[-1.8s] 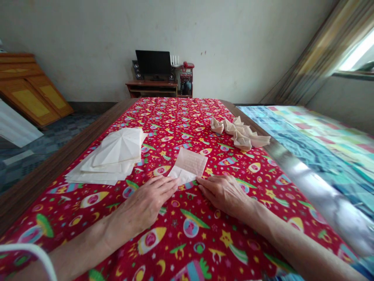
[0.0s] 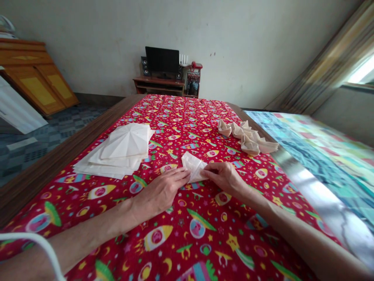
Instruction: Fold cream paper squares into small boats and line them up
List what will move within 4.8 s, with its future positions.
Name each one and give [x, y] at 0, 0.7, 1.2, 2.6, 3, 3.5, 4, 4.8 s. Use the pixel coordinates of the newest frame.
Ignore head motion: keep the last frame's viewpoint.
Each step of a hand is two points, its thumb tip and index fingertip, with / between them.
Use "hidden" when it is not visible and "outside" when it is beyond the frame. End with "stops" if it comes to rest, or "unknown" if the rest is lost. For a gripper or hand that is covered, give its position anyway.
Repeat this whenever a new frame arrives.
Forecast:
left hand: [177, 184]/[192, 177] [183, 188]/[200, 181] [182, 189]/[199, 187] [179, 191]/[197, 184] [181, 192]/[198, 183] [182, 173]/[198, 172] [173, 190]/[193, 186] [191, 171]/[197, 156]
right hand: [203, 172]/[205, 178] [201, 171]/[204, 175] [201, 171]/[205, 176] [215, 197]/[206, 181] [199, 194]/[192, 181] [204, 191]/[198, 184] [205, 191]/[198, 184] [209, 175]/[213, 169]

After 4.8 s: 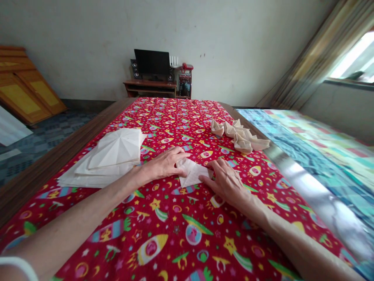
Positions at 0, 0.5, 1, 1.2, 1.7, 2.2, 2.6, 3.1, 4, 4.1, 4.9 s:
left hand: [186, 174]/[191, 158] [187, 174]/[191, 159] [186, 174]/[193, 160] [186, 174]/[195, 158] [187, 169]/[194, 157] [184, 164]/[181, 167] [177, 164]/[181, 166] [188, 185]/[198, 174] [191, 190]/[196, 176] [196, 195]/[201, 179] [186, 171]/[191, 151]
right hand: [204, 177]/[208, 171] [205, 176]/[206, 173] [206, 176]/[206, 176] [207, 173]/[207, 175] [199, 174]/[205, 176] [203, 174]/[204, 178] [204, 182]/[201, 181] [204, 185]/[201, 185] [208, 195]/[198, 184] [208, 194]/[198, 183] [203, 177]/[204, 167]

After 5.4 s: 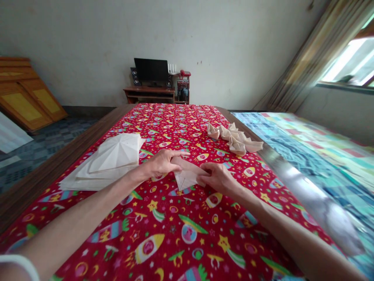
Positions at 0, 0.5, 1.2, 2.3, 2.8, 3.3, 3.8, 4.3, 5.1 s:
cream folded paper square: [188, 173] [188, 168] [186, 167] [186, 166] [185, 165] [187, 166] [187, 168] [184, 166] [184, 165]
left hand: [180, 169]/[188, 155] [177, 171]/[180, 172] [173, 166]/[170, 172] [189, 185]/[197, 172] [193, 189]/[198, 174] [186, 188]/[191, 172] [171, 184]/[178, 173] [164, 172]/[168, 157] [173, 172]/[181, 164]
right hand: [200, 177]/[201, 176] [197, 171]/[199, 173] [202, 168]/[205, 176] [202, 169]/[206, 174] [201, 178]/[188, 164] [198, 191]/[192, 172] [205, 188]/[196, 177] [194, 176]/[198, 176] [189, 171]/[188, 173]

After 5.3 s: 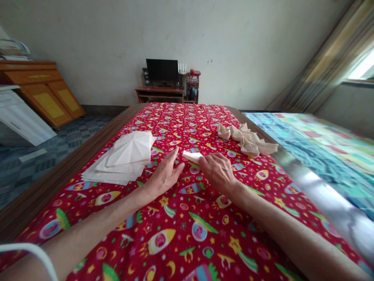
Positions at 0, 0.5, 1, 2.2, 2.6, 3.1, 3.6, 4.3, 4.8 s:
cream folded paper square: [193, 158] [193, 156] [195, 162] [198, 172] stops
left hand: [183, 164]/[180, 148] [194, 160]/[197, 158] [194, 158]/[192, 161] [190, 171]/[199, 164] [191, 172]/[197, 168] [195, 177]/[195, 176] [192, 171]/[192, 174] [192, 167]/[185, 169] [190, 164]/[186, 165]
right hand: [201, 163]/[202, 165] [201, 161]/[202, 164] [201, 162]/[202, 170] [206, 171]/[203, 169] [206, 172]/[203, 169] [207, 175]/[200, 169] [206, 174]/[204, 176] [205, 169]/[210, 172] [205, 168]/[209, 169]

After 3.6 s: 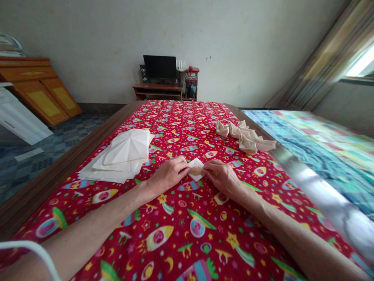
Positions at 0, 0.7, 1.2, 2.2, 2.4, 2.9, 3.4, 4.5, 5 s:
left hand: [190, 168]/[190, 171] [190, 164]/[184, 166] [188, 161]/[184, 163] [194, 181]/[201, 167] [192, 180]/[196, 168] [188, 176]/[185, 166] [189, 164]/[185, 168] [188, 169]/[195, 158] [183, 182]/[193, 182]
right hand: [204, 171]/[203, 173] [204, 166]/[208, 169] [203, 165]/[207, 167] [202, 179]/[192, 172] [205, 177]/[199, 178] [206, 176]/[205, 180] [204, 171]/[203, 170] [202, 170]/[201, 167] [204, 170]/[200, 171]

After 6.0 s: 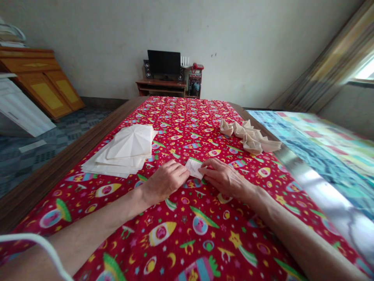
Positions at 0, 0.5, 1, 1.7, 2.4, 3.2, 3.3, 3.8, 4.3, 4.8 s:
cream folded paper square: [195, 169] [192, 168] [192, 167] [197, 166] [193, 165] [191, 168] [192, 167] [191, 166] [191, 165] [194, 160]
left hand: [186, 177]/[186, 178] [184, 173]/[185, 176] [183, 167]/[179, 171] [189, 174]/[200, 168] [191, 183]/[198, 168] [178, 179]/[184, 169] [179, 173]/[184, 168] [188, 171]/[188, 168] [192, 168]/[190, 167] [192, 161]/[194, 149]
right hand: [206, 176]/[199, 174] [201, 175]/[200, 177] [200, 169]/[204, 173] [199, 168]/[204, 172] [203, 179]/[192, 171] [215, 182]/[201, 172] [212, 180]/[200, 173] [196, 172]/[198, 173] [200, 168]/[200, 171] [200, 159]/[197, 162]

